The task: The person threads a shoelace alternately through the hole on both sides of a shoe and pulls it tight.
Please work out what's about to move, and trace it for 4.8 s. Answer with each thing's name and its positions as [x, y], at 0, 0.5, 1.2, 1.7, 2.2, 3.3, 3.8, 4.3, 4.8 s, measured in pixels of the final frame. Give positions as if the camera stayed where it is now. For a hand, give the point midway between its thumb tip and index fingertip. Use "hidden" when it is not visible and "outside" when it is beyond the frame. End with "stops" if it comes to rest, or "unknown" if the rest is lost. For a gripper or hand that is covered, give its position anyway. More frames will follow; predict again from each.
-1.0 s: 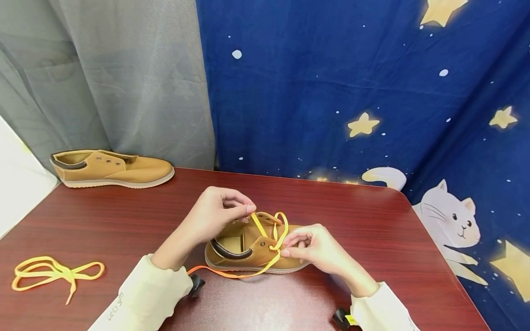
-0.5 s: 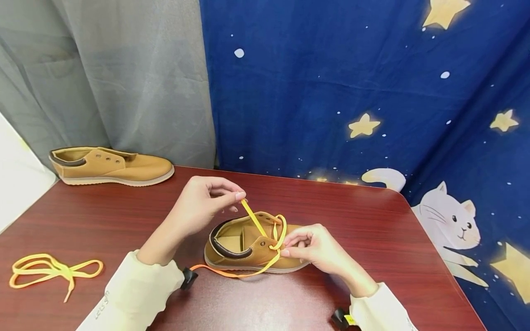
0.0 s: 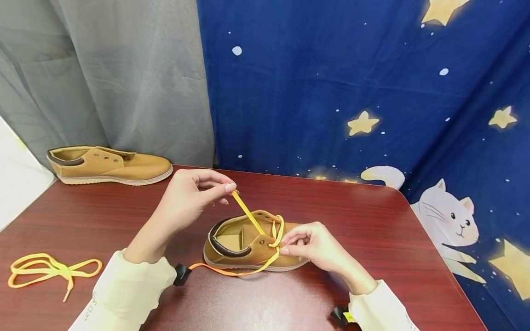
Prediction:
left hand: [229, 187] [227, 187] [225, 187] [220, 184] [220, 173] [217, 192] [228, 209] [233, 225] [233, 229]
right hand: [277, 250] [276, 249] [274, 240] [275, 250] [275, 250] [276, 248] [269, 257] [263, 279] [253, 278]

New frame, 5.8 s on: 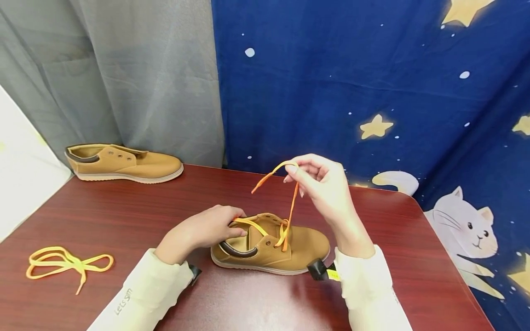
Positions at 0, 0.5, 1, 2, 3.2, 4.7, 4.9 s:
left hand: [241, 232] [255, 222] [265, 224] [263, 225] [264, 218] [262, 227] [260, 229]
right hand: [282, 169] [280, 176] [281, 185] [284, 224] [275, 214] [278, 216] [279, 224]

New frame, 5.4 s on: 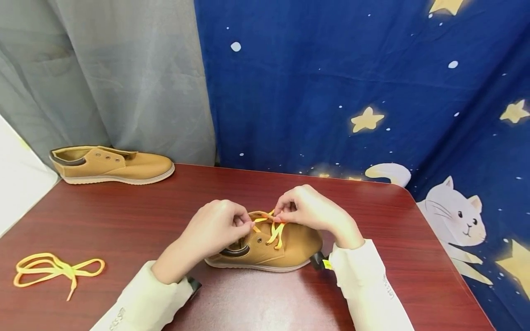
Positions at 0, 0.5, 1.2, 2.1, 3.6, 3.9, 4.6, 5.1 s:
yellow-orange shoelace: [274, 229] [275, 226] [274, 224] [271, 225] [259, 227] stops
left hand: [243, 228] [230, 232] [216, 240] [192, 257] [128, 293] [156, 288] [214, 276] [234, 225]
right hand: [271, 218] [282, 226] [274, 218] [282, 221] [271, 221] stops

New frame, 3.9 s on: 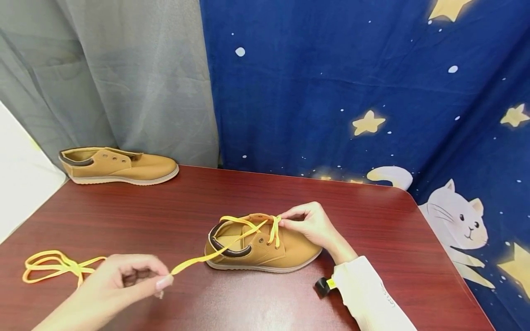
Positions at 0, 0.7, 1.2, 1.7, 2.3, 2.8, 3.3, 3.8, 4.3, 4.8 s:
left hand: [160, 285] [217, 274] [236, 224] [254, 219] [254, 227] [254, 226] [255, 233] [255, 236] [255, 244] [258, 244]
right hand: [273, 222] [273, 222] [274, 222] [273, 222] [273, 222] [257, 248] [257, 249] [258, 248] stops

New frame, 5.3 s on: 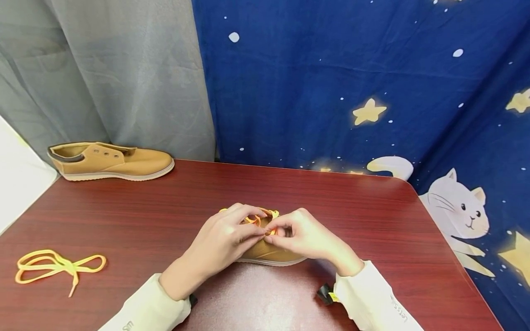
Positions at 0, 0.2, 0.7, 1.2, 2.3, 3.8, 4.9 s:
left hand: [261, 235] [262, 238] [254, 242] [237, 248] [216, 286] [215, 216] [215, 192]
right hand: [261, 241] [262, 242] [259, 242] [258, 241] [259, 233] [257, 213] [256, 214]

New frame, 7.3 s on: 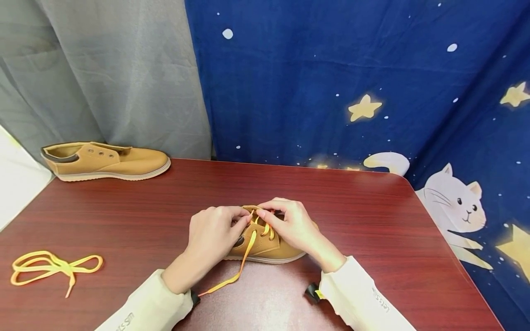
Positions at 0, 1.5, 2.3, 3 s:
right hand: [252, 212] [250, 196] [249, 196] [260, 170]

